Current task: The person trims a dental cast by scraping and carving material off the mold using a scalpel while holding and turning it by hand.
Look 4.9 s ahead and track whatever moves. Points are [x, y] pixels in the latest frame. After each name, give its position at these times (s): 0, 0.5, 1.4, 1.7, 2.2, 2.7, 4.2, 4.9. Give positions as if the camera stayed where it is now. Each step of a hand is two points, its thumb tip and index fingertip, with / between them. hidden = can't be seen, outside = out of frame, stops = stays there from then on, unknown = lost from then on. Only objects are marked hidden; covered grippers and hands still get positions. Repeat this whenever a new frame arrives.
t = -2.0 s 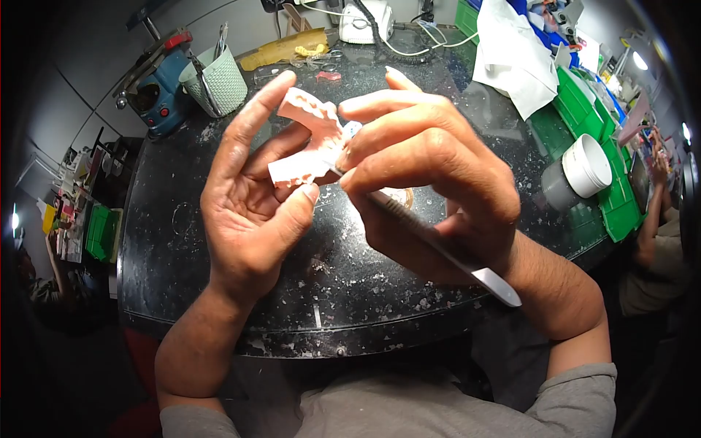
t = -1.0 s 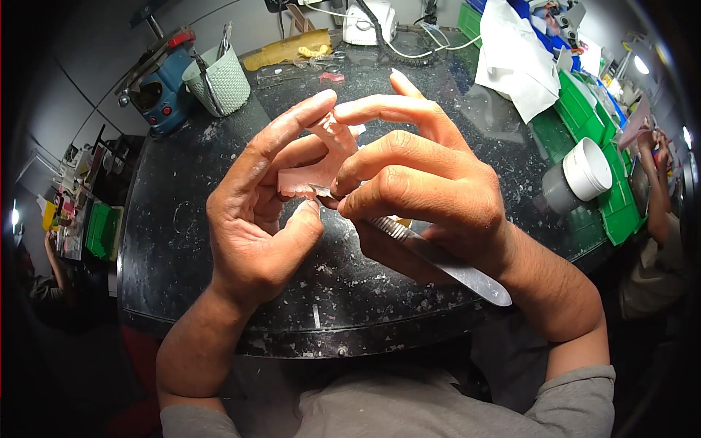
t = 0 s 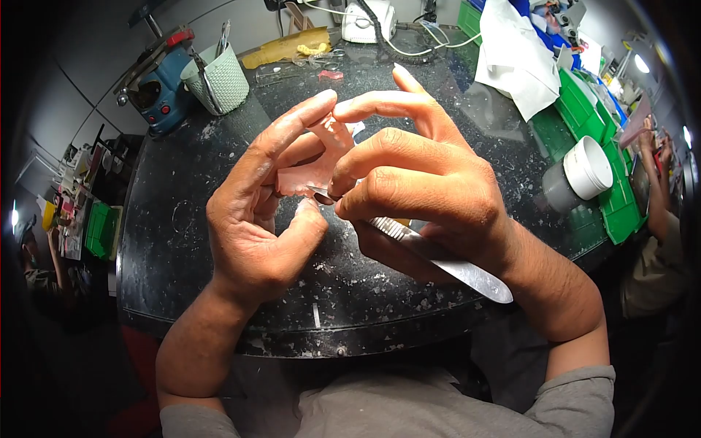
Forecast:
pink dental cast: [321, 162] [320, 162] [320, 163] [321, 162] [321, 162] [317, 142] [301, 149] [304, 151]
metal scalpel: [414, 240] [416, 241] [411, 239] [412, 238] [416, 237] [456, 235] [415, 251] [417, 248]
right hand: [367, 218]/[354, 217] [367, 218]/[358, 217] [364, 218]/[355, 215] [363, 218]/[357, 215] [368, 206]/[362, 212] [392, 201]/[397, 188] [358, 239]/[352, 226] [359, 223]/[350, 222]

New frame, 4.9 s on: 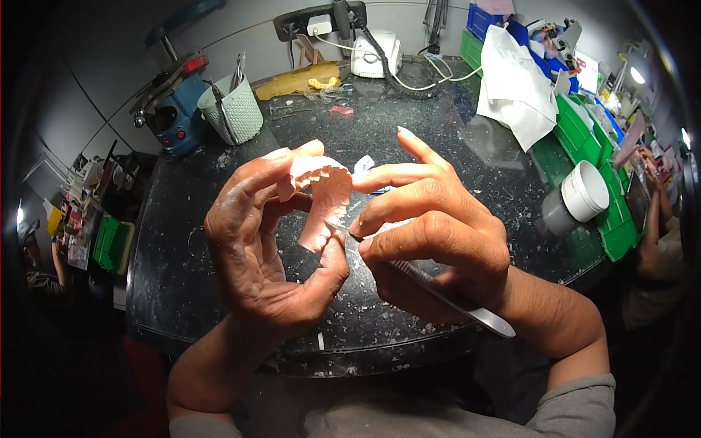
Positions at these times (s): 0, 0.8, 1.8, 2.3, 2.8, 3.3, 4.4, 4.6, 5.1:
metal scalpel: [422, 279] [428, 286] [426, 287] [424, 287] [423, 284] [427, 283] [422, 264] stops
left hand: [330, 239]/[268, 155] [341, 245]/[252, 163] [340, 237]/[254, 161] [338, 235]/[260, 160] [338, 231]/[272, 162] [340, 226]/[271, 152] [297, 184]/[324, 163] [302, 182]/[327, 165] [322, 198]/[333, 172]
right hand: [373, 258]/[368, 258] [376, 271]/[377, 260] [367, 281]/[375, 263] [368, 271]/[375, 262] [375, 258]/[377, 258] [379, 258]/[376, 253] [388, 245]/[380, 234] [388, 242]/[380, 236] [383, 245]/[381, 240]

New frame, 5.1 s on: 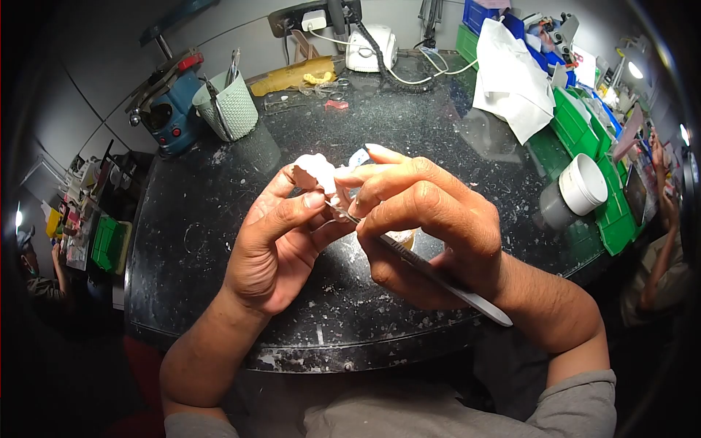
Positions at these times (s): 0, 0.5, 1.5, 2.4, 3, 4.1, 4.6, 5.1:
pink dental cast: [319, 178] [334, 209] [314, 208] [322, 210] [316, 211] [324, 205] [336, 185] [330, 183]
metal scalpel: [416, 262] [420, 269] [415, 271] [424, 275] [422, 276] [412, 231] [489, 234] [416, 260]
left hand: [313, 190]/[326, 165] [323, 197]/[338, 189] [323, 212]/[300, 203] [328, 218]/[307, 207] [327, 221]/[305, 206] [331, 219]/[312, 195] [334, 216]/[316, 184] [331, 215]/[305, 187]
right hand: [376, 237]/[372, 231] [371, 249]/[367, 230] [363, 252]/[366, 236] [369, 255]/[377, 240] [362, 266]/[370, 240] [360, 220]/[351, 183] [428, 183]/[383, 124] [362, 223]/[363, 208]

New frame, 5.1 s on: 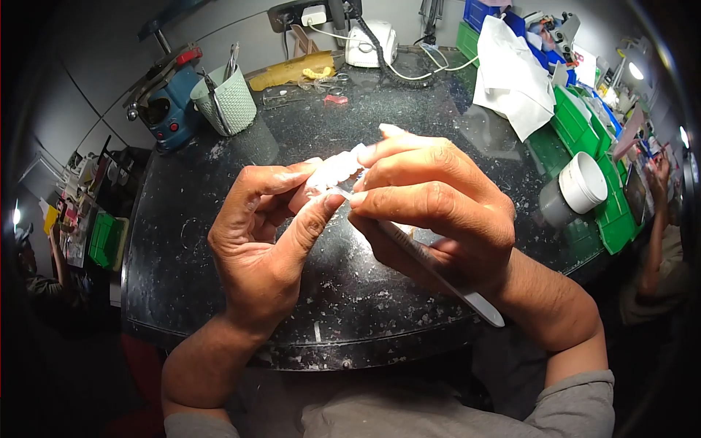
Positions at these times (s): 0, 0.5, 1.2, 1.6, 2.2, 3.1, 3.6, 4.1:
pink dental cast: [330, 176] [329, 180] [327, 185] [326, 186] [306, 199] [314, 172] [325, 152] [323, 147]
metal scalpel: [418, 255] [417, 255] [413, 265] [411, 271] [416, 280] [421, 225] [431, 209] [433, 204]
right hand: [362, 217]/[364, 201] [367, 211]/[361, 202] [369, 223]/[372, 213] [368, 227]/[373, 218] [366, 253]/[378, 236] [357, 217]/[349, 174] [373, 185]/[364, 148] [367, 177]/[367, 140]

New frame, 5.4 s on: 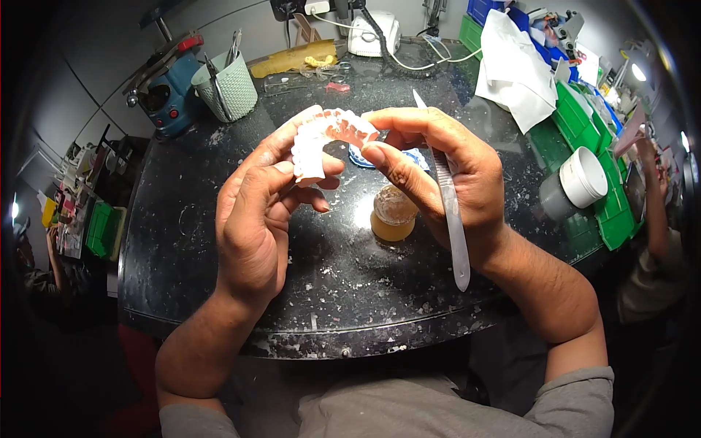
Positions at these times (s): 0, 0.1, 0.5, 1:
pink dental cast: [325, 134] [327, 133] [327, 133] [311, 124]
metal scalpel: [447, 191] [448, 190] [447, 191] [493, 221]
left hand: [276, 162]/[312, 122] [279, 163]/[311, 121] [279, 160]/[309, 119] [296, 161]/[313, 122]
right hand: [369, 158]/[375, 125] [371, 158]/[377, 126] [372, 158]/[376, 124] [469, 174]/[385, 91]

